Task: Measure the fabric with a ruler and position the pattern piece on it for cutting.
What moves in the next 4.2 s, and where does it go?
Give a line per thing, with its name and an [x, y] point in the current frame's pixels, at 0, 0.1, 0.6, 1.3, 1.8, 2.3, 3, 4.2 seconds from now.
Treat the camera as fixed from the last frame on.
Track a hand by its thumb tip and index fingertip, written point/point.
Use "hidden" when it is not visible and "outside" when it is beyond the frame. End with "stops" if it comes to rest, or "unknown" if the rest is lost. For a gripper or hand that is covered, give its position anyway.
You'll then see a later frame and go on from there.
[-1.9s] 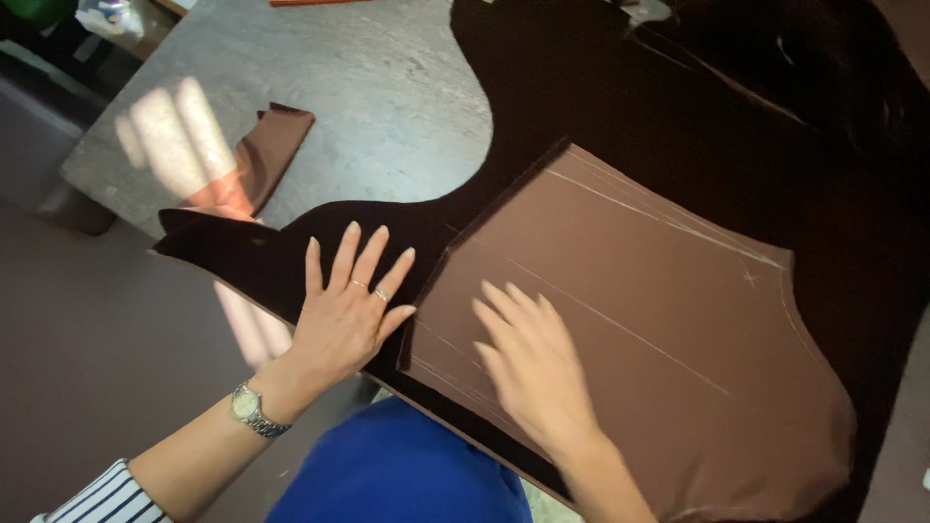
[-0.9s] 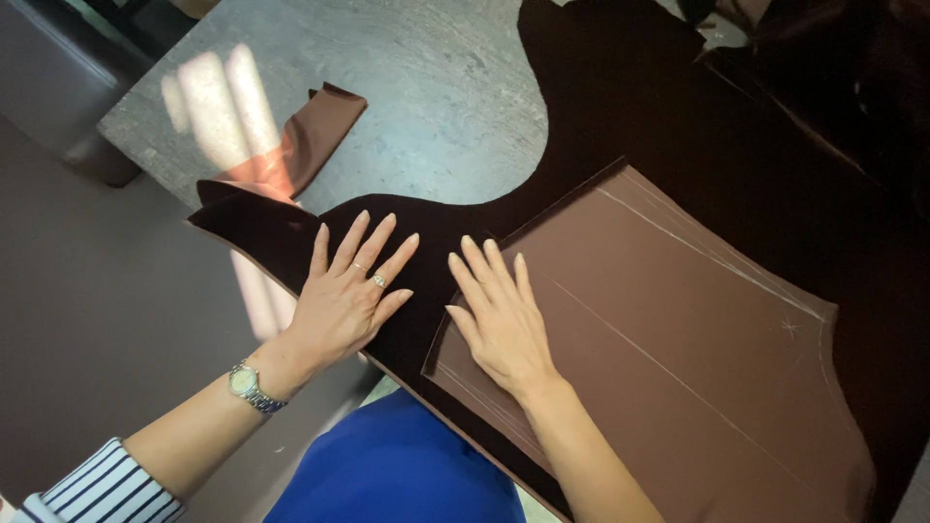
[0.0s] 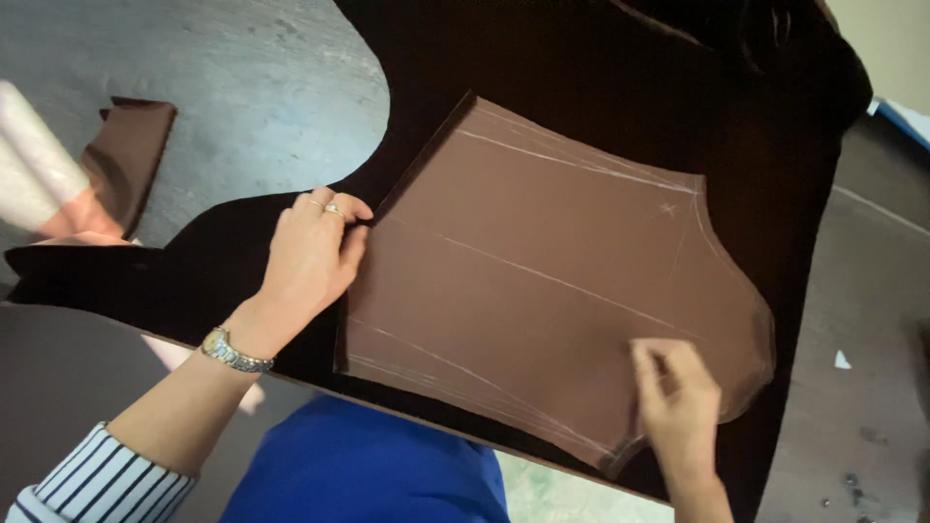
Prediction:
brown chalk-marked sleeve pattern piece: [552, 283] [561, 285] [567, 294] [561, 301] [569, 302] [570, 303] [564, 300] [561, 288]
left hand: [359, 232]/[364, 216] [380, 242]/[372, 221] [429, 376]/[421, 361] [434, 387]/[418, 379] [434, 391]/[425, 398] [380, 251]/[388, 229] [369, 226]/[356, 225] [365, 225]/[358, 233]
right hand: [637, 351]/[631, 350] [589, 376]/[584, 373] [477, 431]/[465, 411] [474, 436]/[462, 410] [455, 403]/[446, 371] [462, 400]/[442, 384] [462, 394]/[443, 383] [461, 392]/[443, 384]

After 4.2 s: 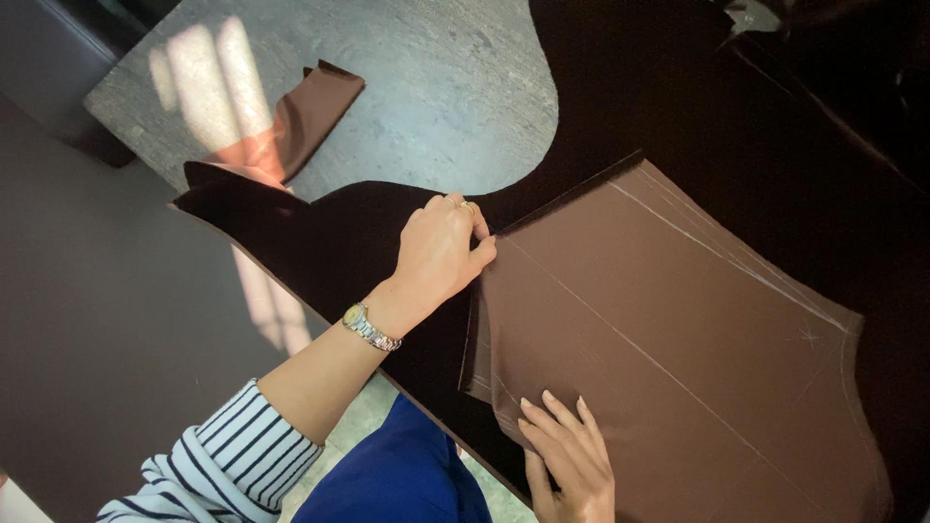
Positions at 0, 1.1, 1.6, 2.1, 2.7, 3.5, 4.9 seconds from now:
brown chalk-marked sleeve pattern piece: [680, 381] [677, 380] [675, 380] [674, 382] [667, 388] [668, 385] [656, 378]
left hand: [488, 240]/[478, 246] [480, 241]/[473, 251] [481, 244]/[473, 252] [479, 243]/[473, 249] [466, 342]/[442, 335] [457, 361]/[439, 363] [418, 368]/[418, 342]
right hand: [534, 444]/[519, 428] [534, 445]/[515, 434] [537, 448]/[519, 441] [515, 453]/[514, 428] [523, 271]/[505, 259] [530, 256]/[496, 247] [523, 261]/[495, 251]

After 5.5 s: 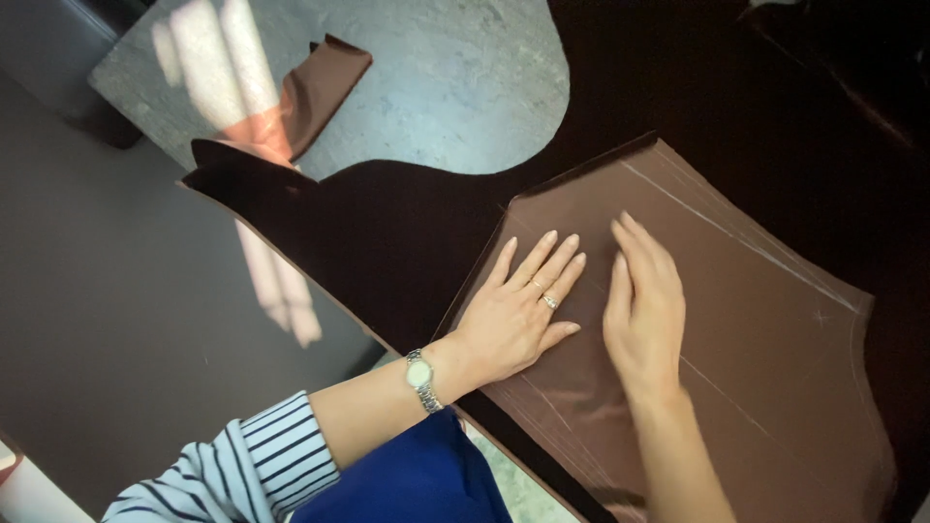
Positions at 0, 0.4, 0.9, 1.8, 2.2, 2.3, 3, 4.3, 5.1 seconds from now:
brown chalk-marked sleeve pattern piece: [676, 352] [675, 347] [688, 374] [702, 386] [698, 377] [690, 373] [697, 378] [688, 358] [671, 354]
left hand: [576, 327]/[582, 258] [537, 271]/[535, 205] [552, 355]/[578, 300] [545, 356]/[574, 308] [563, 374]/[595, 322] [590, 402]/[628, 356] [642, 465]/[698, 433] outside outside
right hand: [622, 261]/[611, 225] [643, 367]/[666, 327] [681, 519]/[675, 498] outside outside outside outside [766, 518]/[785, 486] outside

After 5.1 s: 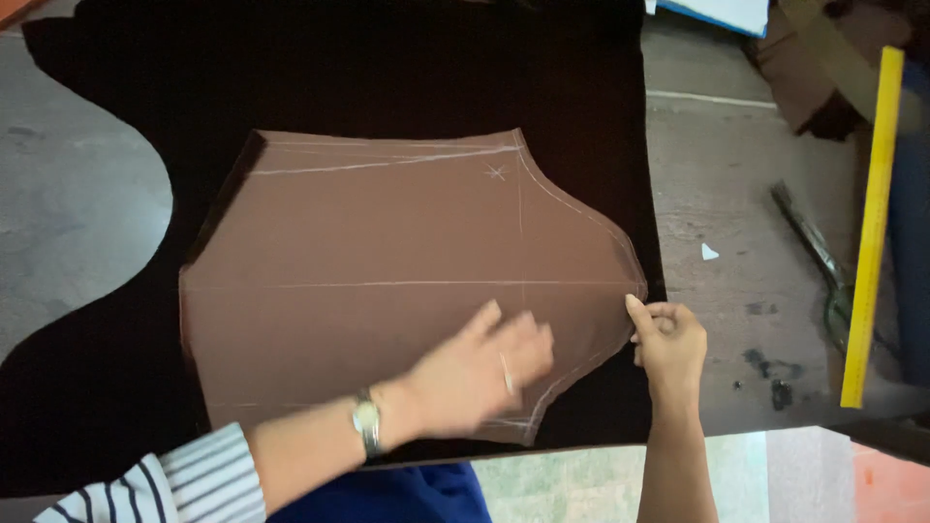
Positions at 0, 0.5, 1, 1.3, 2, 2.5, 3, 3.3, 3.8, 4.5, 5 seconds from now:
left hand: [512, 400]/[548, 360] [542, 415]/[569, 346] [587, 460]/[620, 413] [575, 305]/[602, 264] [611, 303]/[640, 280] [586, 374]/[577, 342] [554, 383]/[554, 372] [557, 386]/[555, 373] [557, 382]/[554, 373] [566, 388]/[558, 368] [557, 382]/[554, 376]
right hand: [632, 297]/[638, 317] [638, 310]/[639, 315] [672, 306]/[675, 307] [592, 318]/[602, 282] [657, 323]/[665, 308] [661, 303]/[656, 317] [642, 294]/[645, 308] stops

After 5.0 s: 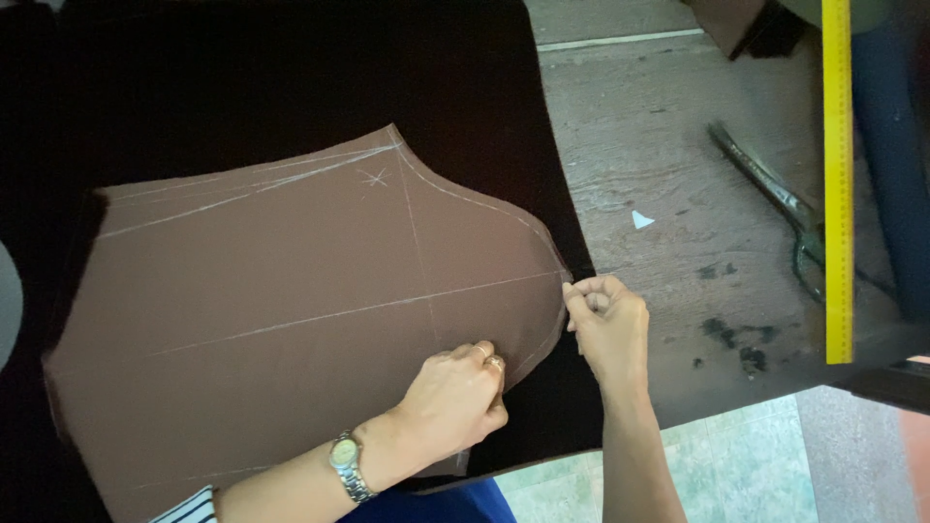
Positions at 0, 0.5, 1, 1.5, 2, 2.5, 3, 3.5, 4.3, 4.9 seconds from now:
left hand: [489, 398]/[485, 392] [487, 401]/[488, 403] [494, 405]/[491, 405] [490, 400]/[482, 399] [497, 402]/[488, 395] [336, 332]/[307, 264] [447, 394]/[436, 316] [414, 356]/[421, 299] [455, 463]/[453, 452] [478, 503]/[463, 490]
right hand: [567, 286]/[568, 303] [576, 286]/[574, 302] [578, 288]/[578, 304] [574, 288]/[573, 305] [577, 290]/[577, 300] [431, 311]/[433, 262] [528, 297]/[552, 253] [550, 355]/[541, 327] [522, 403]/[502, 406] [522, 402]/[502, 399]

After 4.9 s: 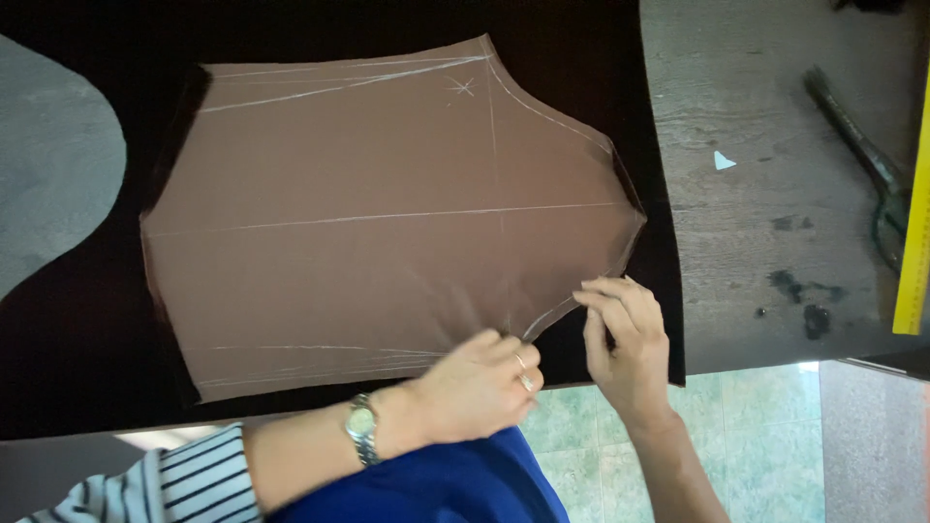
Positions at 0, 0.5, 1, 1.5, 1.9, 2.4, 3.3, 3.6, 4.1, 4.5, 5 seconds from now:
left hand: [536, 399]/[522, 387] [432, 299]/[435, 234] [492, 328]/[505, 264] [457, 357]/[477, 288] [462, 310]/[464, 236] [415, 174]/[396, 105] [187, 100]/[110, 53] [342, 193]/[304, 125] [266, 222]/[215, 165] [425, 327]/[427, 258] [427, 349]/[459, 317]
right hand: [596, 303]/[577, 297] [455, 294]/[475, 241] [546, 273]/[573, 223] [601, 258]/[639, 219] [527, 248]/[554, 196] [455, 155]/[470, 100] [439, 112]/[459, 61] [454, 181]/[468, 125] [477, 252]/[494, 197] [463, 292]/[472, 238] [557, 292]/[565, 245]

